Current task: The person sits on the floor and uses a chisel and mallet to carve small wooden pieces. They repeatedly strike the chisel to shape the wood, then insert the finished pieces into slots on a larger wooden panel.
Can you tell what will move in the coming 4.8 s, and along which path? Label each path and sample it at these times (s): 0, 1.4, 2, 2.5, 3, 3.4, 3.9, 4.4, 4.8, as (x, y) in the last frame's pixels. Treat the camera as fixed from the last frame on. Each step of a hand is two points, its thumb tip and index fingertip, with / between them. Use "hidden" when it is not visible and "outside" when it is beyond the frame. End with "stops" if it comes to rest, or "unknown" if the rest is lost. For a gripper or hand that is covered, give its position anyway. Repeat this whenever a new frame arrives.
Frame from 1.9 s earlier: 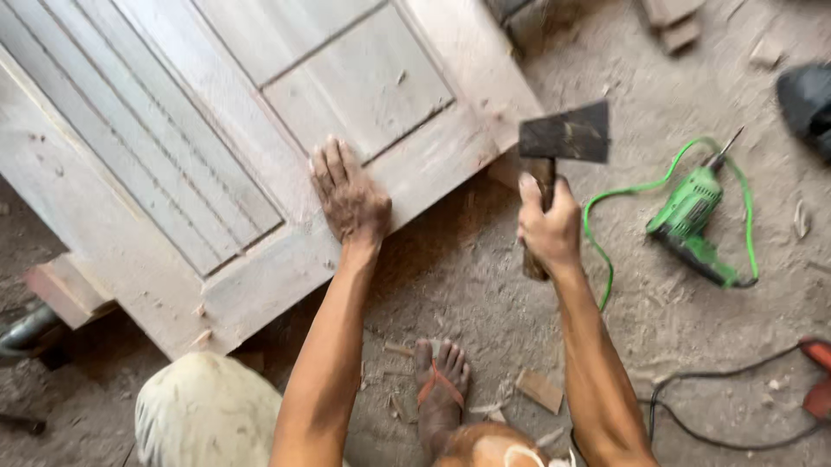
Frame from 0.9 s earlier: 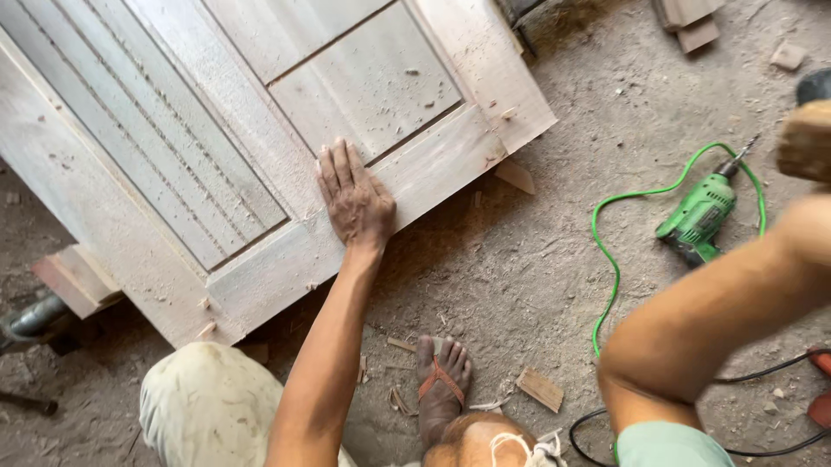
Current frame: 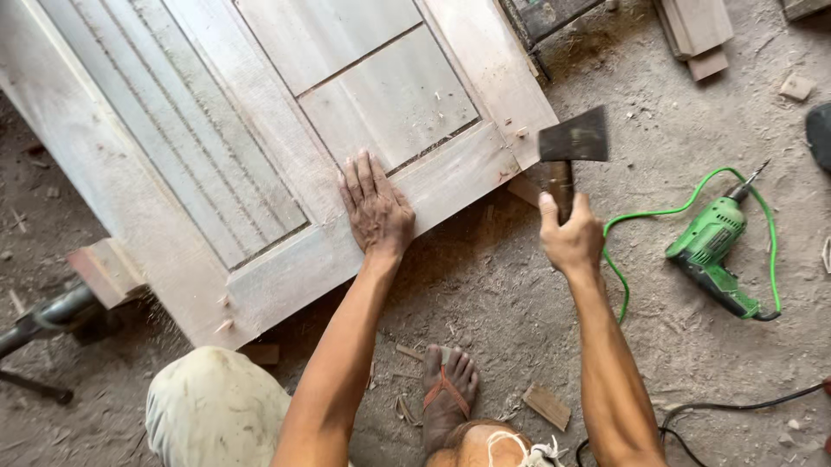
wooden-handled hatchet: (565, 163) (461, 318) stops
left hand: (387, 178)/(365, 145) outside outside/(2, 407) outside/(1, 400) outside outside outside outside outside
right hand: (541, 188)/(556, 189) (248, 285)/(265, 278) (64, 366)/(31, 322) (92, 344)/(48, 307) (103, 347)/(55, 311) (104, 345)/(58, 308) (109, 346)/(65, 314) (123, 341)/(84, 307) (128, 342)/(75, 314)

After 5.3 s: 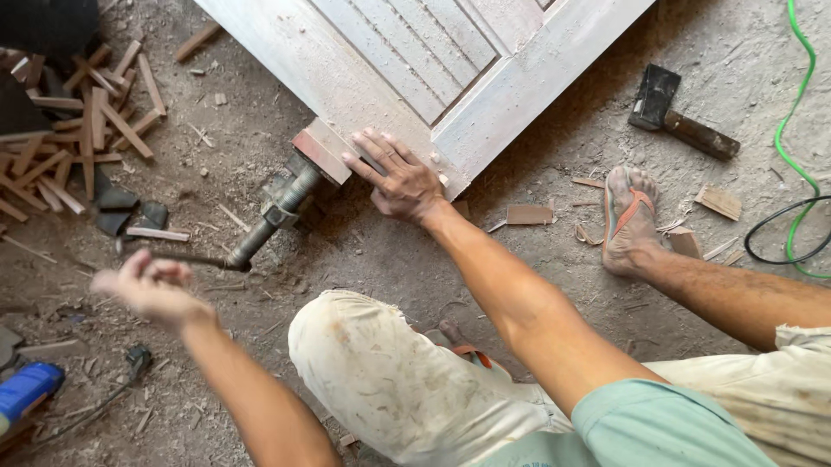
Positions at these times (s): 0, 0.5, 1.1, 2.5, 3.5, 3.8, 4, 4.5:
wooden-handled hatchet: (675, 119) (675, 119) (675, 119) (675, 119) (675, 119) (675, 119) (675, 119) (696, 186)
metal bar clamp's screw and crank handle: (240, 258) (248, 255) (225, 231) (201, 223) hidden hidden hidden hidden
left hand: (117, 273)/(165, 258) (179, 275)/(169, 275) (222, 259)/(243, 252) (245, 197)/(211, 174) (528, 206)/(496, 160) (519, 191)/(485, 172) (565, 176)/(544, 154) (613, 188)/(625, 165)
right hand: (381, 182)/(345, 155) (378, 182)/(342, 151) (376, 165)/(336, 132) (377, 187)/(355, 138) outside (830, 417)/outside (819, 403)/outside (799, 431)/(798, 408)

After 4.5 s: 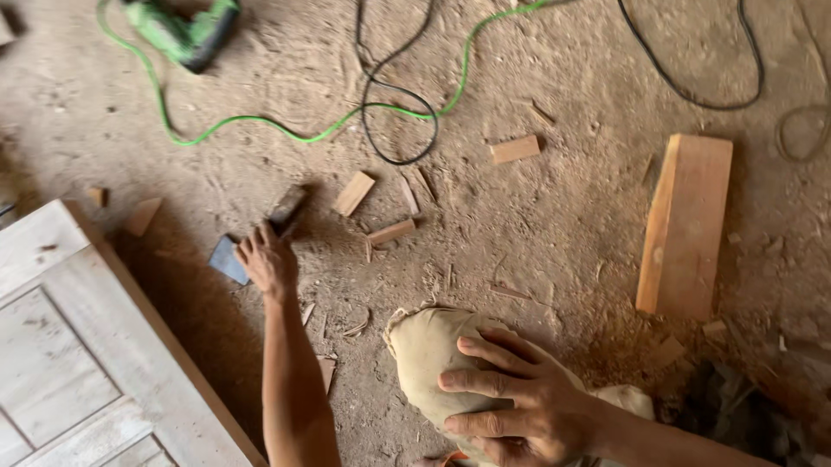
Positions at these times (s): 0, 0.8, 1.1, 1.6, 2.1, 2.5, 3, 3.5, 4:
wooden-handled hatchet: (260, 236) (207, 337) stops
left hand: (289, 233)/(262, 219) (494, 319)/(487, 307) (533, 368)/(528, 354) (529, 421)/(522, 413) (548, 401)/(540, 400) (533, 419)/(524, 424) (547, 369)/(534, 361) (559, 444)/(545, 443) outside/(606, 449)
right hand: (482, 444)/(458, 429) (542, 460)/(527, 422) (585, 450)/(570, 408) outside/(647, 455) (625, 456)/(616, 443) (660, 453)/(655, 441) (732, 292)/(721, 291) (801, 275)/(813, 282) (798, 233)/(795, 216)

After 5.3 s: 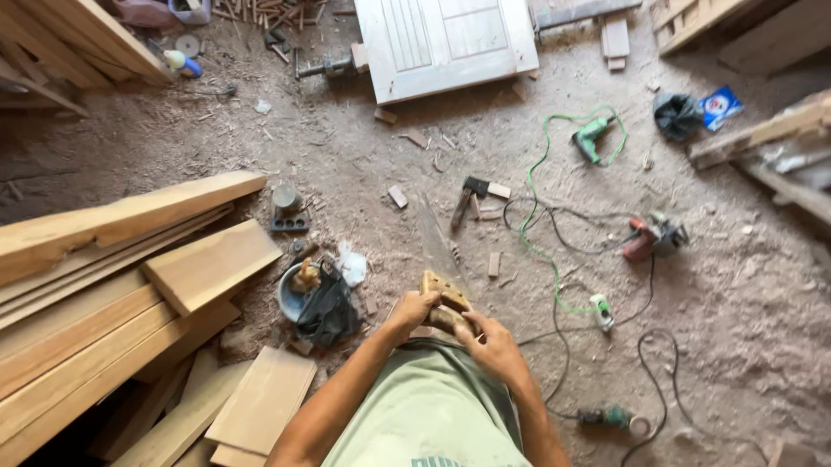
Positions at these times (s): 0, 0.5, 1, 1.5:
hand saw with wooden handle: (439, 262) (498, 83) (566, 107) hidden
left hand: (441, 295)/(445, 304) (475, 124)/(482, 138) (366, 82)/(370, 87) (378, 67)/(379, 78)
right hand: (466, 331)/(472, 309) (497, 140)/(513, 112) (562, 111)/(577, 107) (539, 32)/(556, 33)

